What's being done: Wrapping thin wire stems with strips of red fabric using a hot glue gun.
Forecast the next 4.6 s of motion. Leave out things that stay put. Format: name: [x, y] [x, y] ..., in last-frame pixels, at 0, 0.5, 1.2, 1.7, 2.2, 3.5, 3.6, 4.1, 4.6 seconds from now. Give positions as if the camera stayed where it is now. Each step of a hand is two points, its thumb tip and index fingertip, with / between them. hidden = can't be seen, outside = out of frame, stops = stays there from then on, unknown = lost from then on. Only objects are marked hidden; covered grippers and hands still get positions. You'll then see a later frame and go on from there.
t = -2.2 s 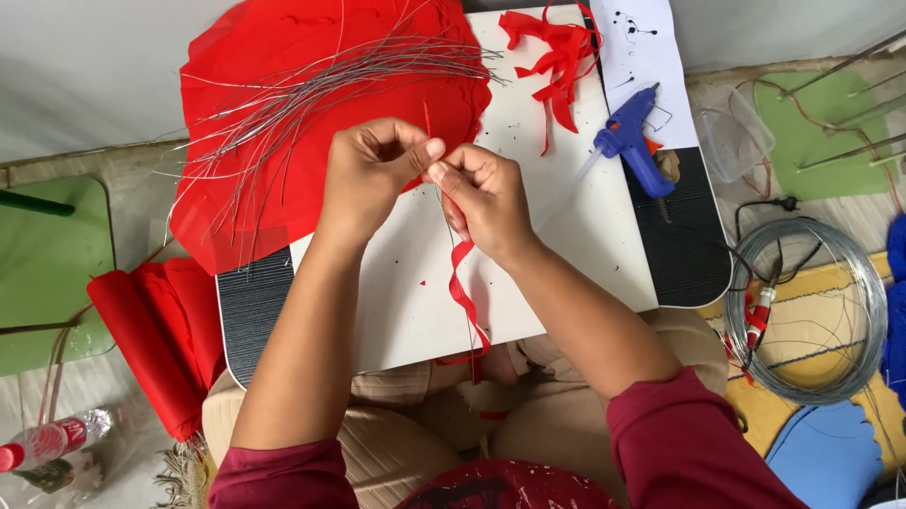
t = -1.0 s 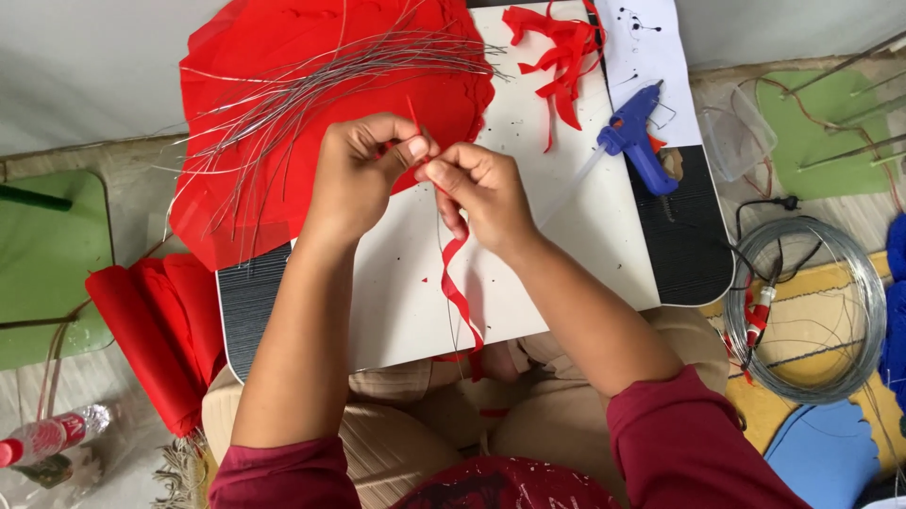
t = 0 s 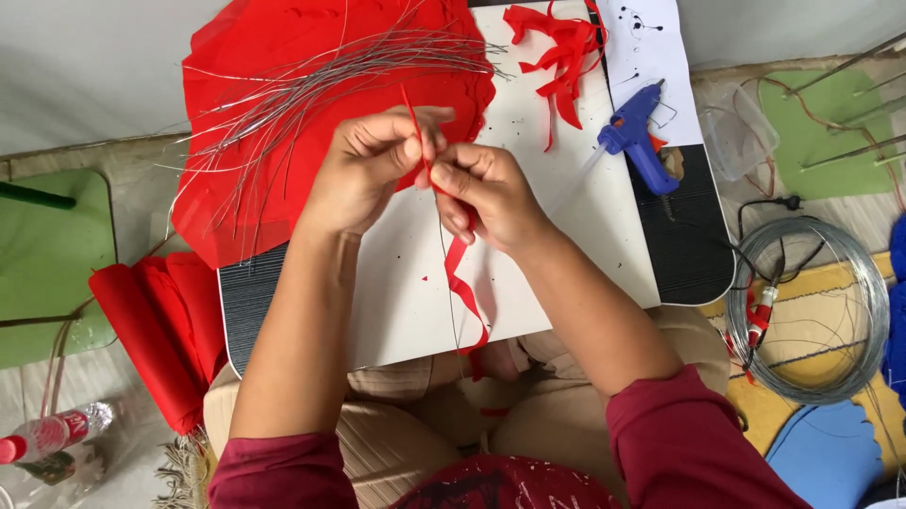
thin wire stem: [437, 215] [441, 207] [438, 211] [447, 166] [469, 182] [484, 203] stops
red fabric strip: [453, 280] [455, 272] [471, 270] [420, 236] [424, 245] [432, 258] stops
blue hot glue gun: [634, 133] [634, 133] [634, 133] [634, 133] [640, 129] [577, 177] [571, 178] [562, 178] [559, 183]
left hand: [429, 137]/[429, 157] [443, 140]/[436, 151] [436, 151]/[435, 170] [393, 100]/[392, 126] [411, 115]/[406, 131] [448, 129]/[447, 148] stops
right hand: [436, 168]/[430, 184] [445, 161]/[442, 178] [445, 168]/[445, 181] [483, 450]/[499, 422] [634, 166]/[663, 146] [564, 211]/[554, 233] [559, 215]/[555, 240] [550, 211]/[550, 238] [548, 215]/[553, 248]

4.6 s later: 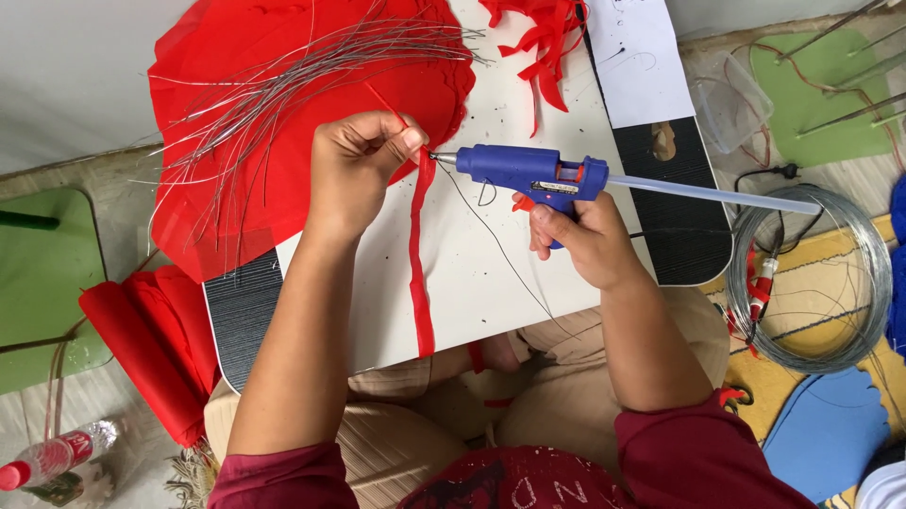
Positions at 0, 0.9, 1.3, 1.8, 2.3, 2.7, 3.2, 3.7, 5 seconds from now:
thin wire stem: [469, 205] [464, 201] [463, 202] [465, 204] [466, 206] [466, 205] [459, 200] [459, 201] [455, 189]
blue hot glue gun: [539, 175] [542, 185] [542, 185] [547, 183] [534, 183] [534, 183] [531, 188] [531, 193] [541, 191]
right hand: [534, 207]/[540, 240] [537, 217]/[546, 247] [537, 219]/[540, 237] [543, 216]/[541, 223] [531, 213]/[530, 217] [527, 212]/[528, 213] [529, 220]/[531, 215] [536, 223]/[538, 219] [547, 222]/[551, 213]

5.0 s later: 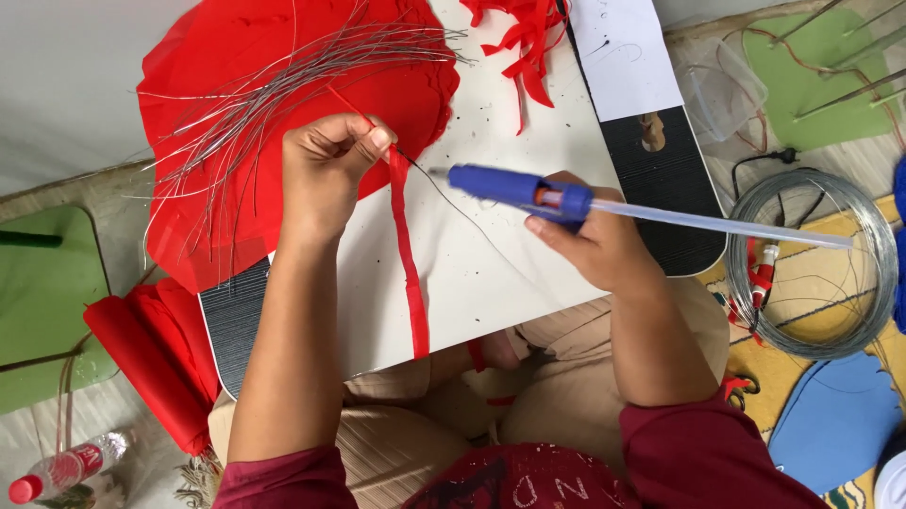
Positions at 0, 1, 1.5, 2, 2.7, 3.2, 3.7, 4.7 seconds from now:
thin wire stem: [439, 191] [440, 196] [429, 190] [435, 228] [456, 245] [450, 233] [444, 233] [427, 221]
red fabric strip: [406, 254] [404, 258] [423, 221] [485, 267] [475, 282] [463, 274] [451, 281] [448, 272]
blue hot glue gun: [522, 189] [612, 117] stops
left hand: [394, 125]/[396, 146] [381, 121]/[381, 143] [371, 119]/[374, 141] [410, 160]/[406, 177] [407, 180]/[410, 188] [397, 153]/[398, 113] [385, 154]/[396, 119] [375, 135]/[384, 139]
right hand: [532, 220]/[537, 210] [574, 168]/[559, 153] [384, 229]/[421, 197] [445, 178]/[453, 181] [424, 203]/[435, 200] [430, 185]/[443, 192] [422, 184]/[443, 190] [408, 173]/[422, 184]

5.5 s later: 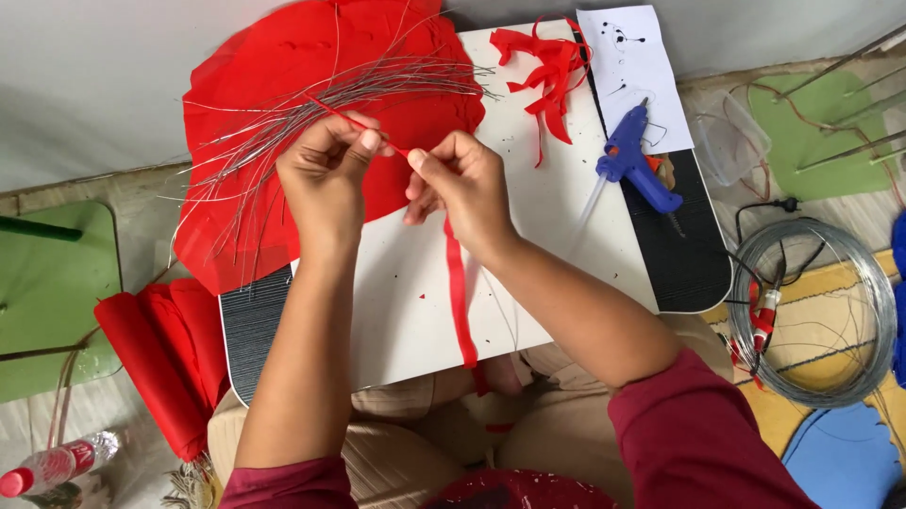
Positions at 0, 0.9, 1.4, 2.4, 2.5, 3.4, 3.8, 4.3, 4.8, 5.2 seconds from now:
thin wire stem: [450, 215] [429, 219] [442, 208] [431, 202] [430, 202] [411, 220] [418, 210] [416, 210] [429, 194] [415, 186]
red fabric strip: [456, 271] [429, 277] [453, 274] [443, 274] [451, 275] [455, 282] [449, 303] [445, 287] [452, 283] [459, 268]
left hand: [379, 128]/[377, 127] [324, 122]/[332, 126] [396, 130]/[404, 141] [397, 135]/[406, 147] [394, 134]/[403, 147] [351, 140]/[360, 153] [313, 113]/[335, 110] [275, 112]/[282, 108] [405, 146]/[396, 123] [393, 149]/[383, 126]
right hand: [414, 153]/[422, 166] [395, 179]/[415, 200] [414, 162]/[426, 173] [408, 164]/[417, 175] [409, 164]/[420, 175] [392, 195]/[376, 209] [412, 189]/[416, 216] [399, 186]/[399, 204] [418, 162]/[429, 182] [407, 179]/[399, 208]

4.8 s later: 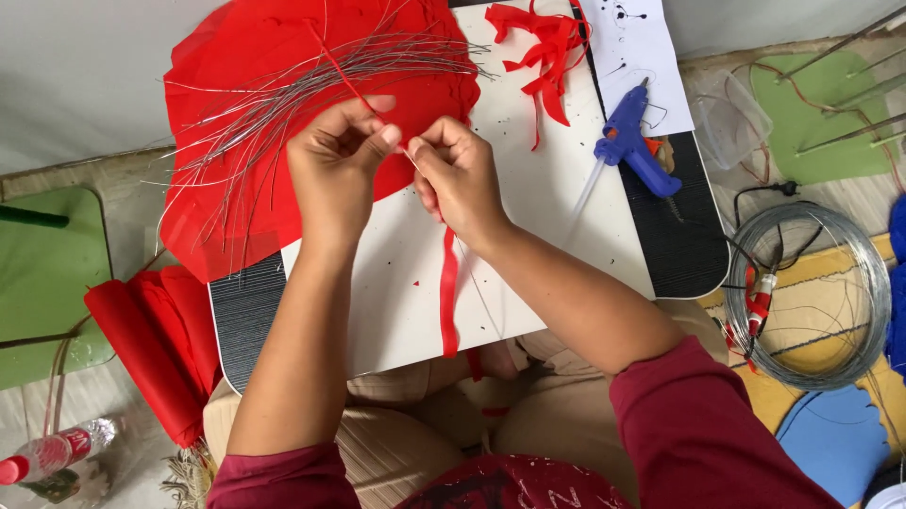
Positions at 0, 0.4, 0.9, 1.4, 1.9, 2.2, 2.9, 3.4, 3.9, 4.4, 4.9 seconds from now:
thin wire stem: [425, 177] [410, 169] [414, 160] [424, 152] [411, 161] [415, 160] [416, 150] [425, 153] [409, 167] [399, 165] [390, 169]
red fabric strip: [449, 269] [456, 253] [429, 249] [436, 241] [417, 253] [433, 273] [447, 264] [449, 257] [417, 258] [422, 256] [400, 263]
left hand: [399, 126]/[390, 102] [387, 129]/[377, 105] [387, 136]/[379, 107] [392, 139]/[382, 116] [384, 137]/[375, 133] [388, 126]/[382, 131] [391, 134]/[386, 138] [403, 141]/[379, 141] [390, 153]/[380, 141] [380, 153]/[377, 147] [370, 159]/[334, 181]
right hand: [413, 144]/[424, 165] [402, 161]/[393, 192] [415, 166]/[412, 169] [429, 154]/[417, 153] [415, 150]/[410, 157] [376, 183]/[413, 178] [421, 145]/[426, 157] [419, 140]/[431, 154] [406, 161]/[402, 172] [397, 162]/[399, 177] [385, 174]/[393, 189]

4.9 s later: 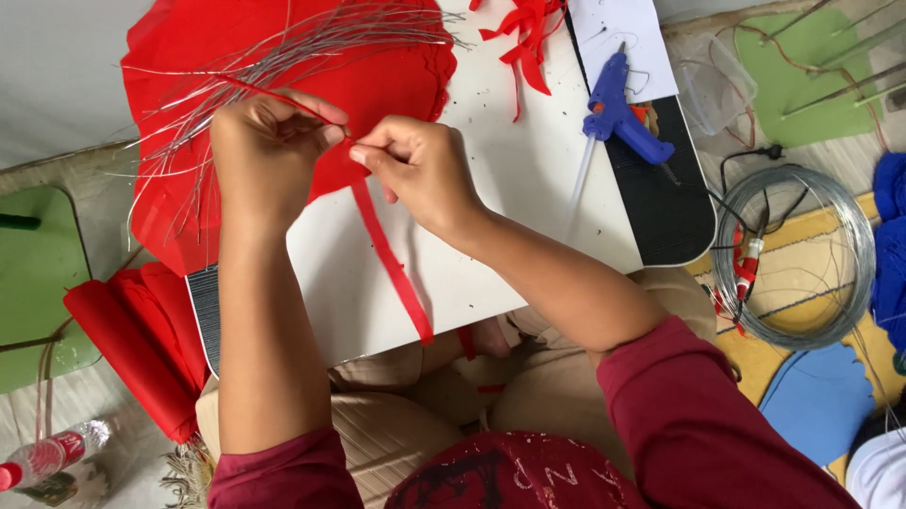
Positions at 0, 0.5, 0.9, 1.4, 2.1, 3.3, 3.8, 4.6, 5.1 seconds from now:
thin wire stem: [361, 146] [376, 141] [377, 139] [392, 128] [403, 117] [393, 126] [406, 140] [420, 136] [415, 135]
red fabric strip: [379, 243] [401, 243] [407, 244] [400, 236] [420, 231] [418, 234] [411, 225] stops
blue hot glue gun: [616, 107] [616, 107] [616, 107] [616, 107] [616, 107] [616, 107] [610, 95] [565, 96] [490, 108]
left hand: [341, 137]/[303, 160] [349, 133]/[352, 111] [357, 122]/[355, 112] [367, 110]/[369, 117] [384, 117]/[381, 110] [357, 111]/[364, 124] [342, 107]/[354, 117] [369, 109]/[374, 120] [367, 110]/[375, 121]
right hand: [356, 151]/[365, 166] [365, 133]/[385, 157] [369, 128]/[380, 147] [386, 120]/[386, 136] [393, 109]/[389, 118] [379, 121]/[381, 131] [618, 106]/[639, 62] [554, 131]/[549, 136] [486, 139]/[500, 167]

